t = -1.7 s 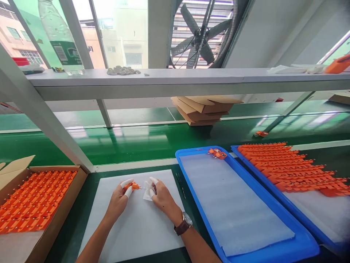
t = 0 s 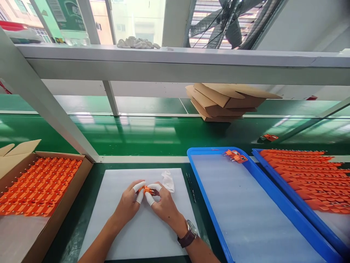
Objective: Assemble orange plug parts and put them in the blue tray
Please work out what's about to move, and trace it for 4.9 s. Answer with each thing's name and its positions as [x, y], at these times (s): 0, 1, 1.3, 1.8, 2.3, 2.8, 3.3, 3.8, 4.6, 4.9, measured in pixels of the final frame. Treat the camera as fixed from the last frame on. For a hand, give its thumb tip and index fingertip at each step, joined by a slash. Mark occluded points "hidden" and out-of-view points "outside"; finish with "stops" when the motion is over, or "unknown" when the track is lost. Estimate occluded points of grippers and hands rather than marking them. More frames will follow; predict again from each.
white wiping cloth: [168, 181] [168, 181] [168, 181] [168, 181] [168, 181] [168, 181] [168, 181] [168, 181] [166, 180] [151, 189]
left hand: [142, 192]/[147, 183] [144, 198]/[146, 189] [144, 199]/[147, 189] [145, 198]/[146, 190] [142, 196]/[145, 188] [143, 199]/[147, 191] [142, 195]/[148, 191] [143, 194]/[148, 191] [142, 194]/[146, 182] [141, 200]/[149, 187]
right hand: [148, 194]/[146, 189] [149, 197]/[144, 193] [149, 198]/[144, 195] [147, 196]/[142, 192] [147, 194]/[144, 185] [148, 200]/[142, 195] [150, 199]/[141, 193] [147, 198]/[140, 195] [169, 185]/[161, 177] [159, 192]/[147, 185]

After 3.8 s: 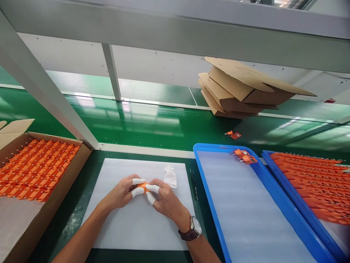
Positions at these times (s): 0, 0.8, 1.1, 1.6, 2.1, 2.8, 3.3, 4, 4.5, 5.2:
orange plastic plug: [143, 187] [141, 184] [143, 188] [139, 192] [139, 180] [142, 180] [141, 182] [138, 179] [141, 179] [136, 179]
white wiping cloth: [170, 177] [169, 175] [153, 184] [147, 191] [153, 189] [154, 190] [143, 195] [163, 186] stops
orange plastic plug: [234, 134] [234, 134] [234, 134] [234, 134] [234, 134] [234, 134] [234, 134] [234, 134] [170, 129] [215, 167]
left hand: [144, 189]/[149, 186] [143, 189]/[148, 177] [141, 194]/[151, 181] [139, 192]/[145, 172] [141, 187]/[143, 171] [142, 187]/[145, 173] [139, 187]/[143, 173] [139, 184]/[140, 171] [141, 183]/[143, 171] [136, 186]/[140, 173]
right hand: [149, 193]/[142, 189] [172, 180]/[164, 171] [162, 187]/[150, 180] [151, 193]/[141, 192] [160, 190]/[151, 185] [157, 191]/[149, 186] [153, 196]/[142, 193] [183, 149]/[182, 137] [169, 129]/[171, 125] [218, 171]/[215, 161]

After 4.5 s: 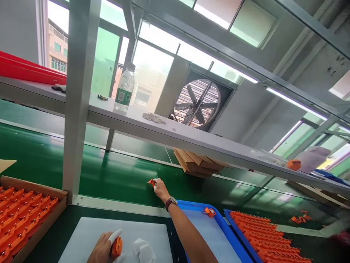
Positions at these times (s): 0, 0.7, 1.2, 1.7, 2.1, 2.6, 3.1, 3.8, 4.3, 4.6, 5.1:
orange plastic plug: [116, 247] [113, 246] [116, 247] [114, 239] [117, 240] [115, 241] [121, 255] [120, 247] [120, 245] [120, 248] [121, 253]
white wiping cloth: [144, 251] [144, 251] [137, 251] [120, 257] [131, 248] [133, 246] [132, 248] [129, 247] [130, 250] [129, 252] [130, 249]
orange plastic plug: [152, 183] [189, 225] [187, 222] stops
left hand: [116, 253]/[121, 234] [111, 257]/[119, 236] [107, 258]/[123, 243] [113, 245]/[122, 227] [115, 246]/[124, 228] [113, 246]/[122, 227] [117, 255]/[130, 240] [117, 249]/[127, 234] [119, 246]/[126, 232] [117, 248]/[127, 233] [114, 255]/[129, 239]
right hand: [151, 183]/[152, 179] [191, 230]/[187, 218] outside/[135, 253] [125, 262]/[115, 259] [133, 252]/[128, 239] [132, 252]/[129, 241] [131, 248]/[128, 245] [127, 248]/[124, 239] [128, 251]/[124, 245] [126, 251]/[124, 247] [128, 249]/[125, 243]

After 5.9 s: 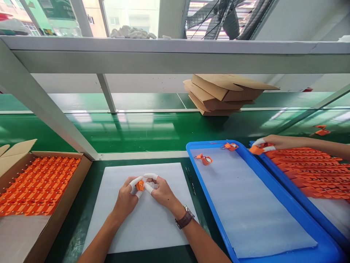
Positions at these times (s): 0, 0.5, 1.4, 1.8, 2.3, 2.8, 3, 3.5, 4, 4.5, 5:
right hand: [146, 186]/[143, 177] [148, 183]/[146, 174] [149, 191]/[144, 178] [150, 188]/[147, 174] [149, 186]/[145, 173] [150, 181]/[147, 179] [147, 185]/[144, 184] [147, 182]/[145, 178] [143, 188]/[142, 188] [148, 180]/[148, 181] [143, 184]/[144, 184]

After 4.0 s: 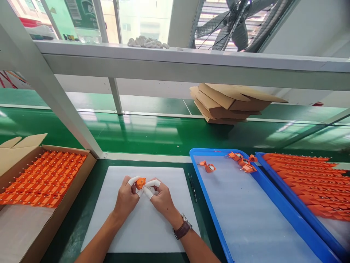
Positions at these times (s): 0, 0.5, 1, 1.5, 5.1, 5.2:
white wiping cloth: [149, 189] [154, 185] [152, 188] [152, 185] [160, 192] [160, 194]
left hand: [139, 187]/[141, 178] [142, 185]/[141, 178] [143, 186]/[145, 177] [145, 188]/[146, 179] [105, 216]/[107, 204] [113, 215]/[117, 204]
right hand: [145, 189]/[145, 189] [151, 182]/[151, 183] [147, 185]/[147, 185] [150, 182]/[149, 181] [168, 195]/[160, 186] [172, 196]/[163, 187]

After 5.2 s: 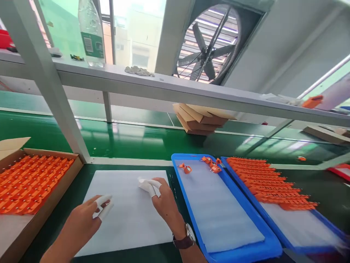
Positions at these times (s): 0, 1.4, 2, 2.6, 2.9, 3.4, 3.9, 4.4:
white wiping cloth: [146, 186] [149, 179] [147, 180] [145, 178] [151, 177] stops
orange plastic plug: [186, 169] [143, 183] [132, 182] [131, 182] [130, 182] [133, 186] [135, 186] [134, 183]
left hand: [103, 207]/[106, 199] [143, 191]/[147, 181] [136, 188]/[136, 180] [134, 189]/[133, 177] [135, 188]/[133, 176] [128, 191]/[136, 180] [135, 192]/[138, 179] [134, 187]/[136, 176]
right hand: [156, 188]/[149, 180] [143, 191]/[140, 178] [152, 185]/[144, 184] [147, 183]/[140, 178] [155, 180]/[147, 175] [139, 182]/[138, 174] [141, 179]/[139, 172] [140, 179]/[140, 176]

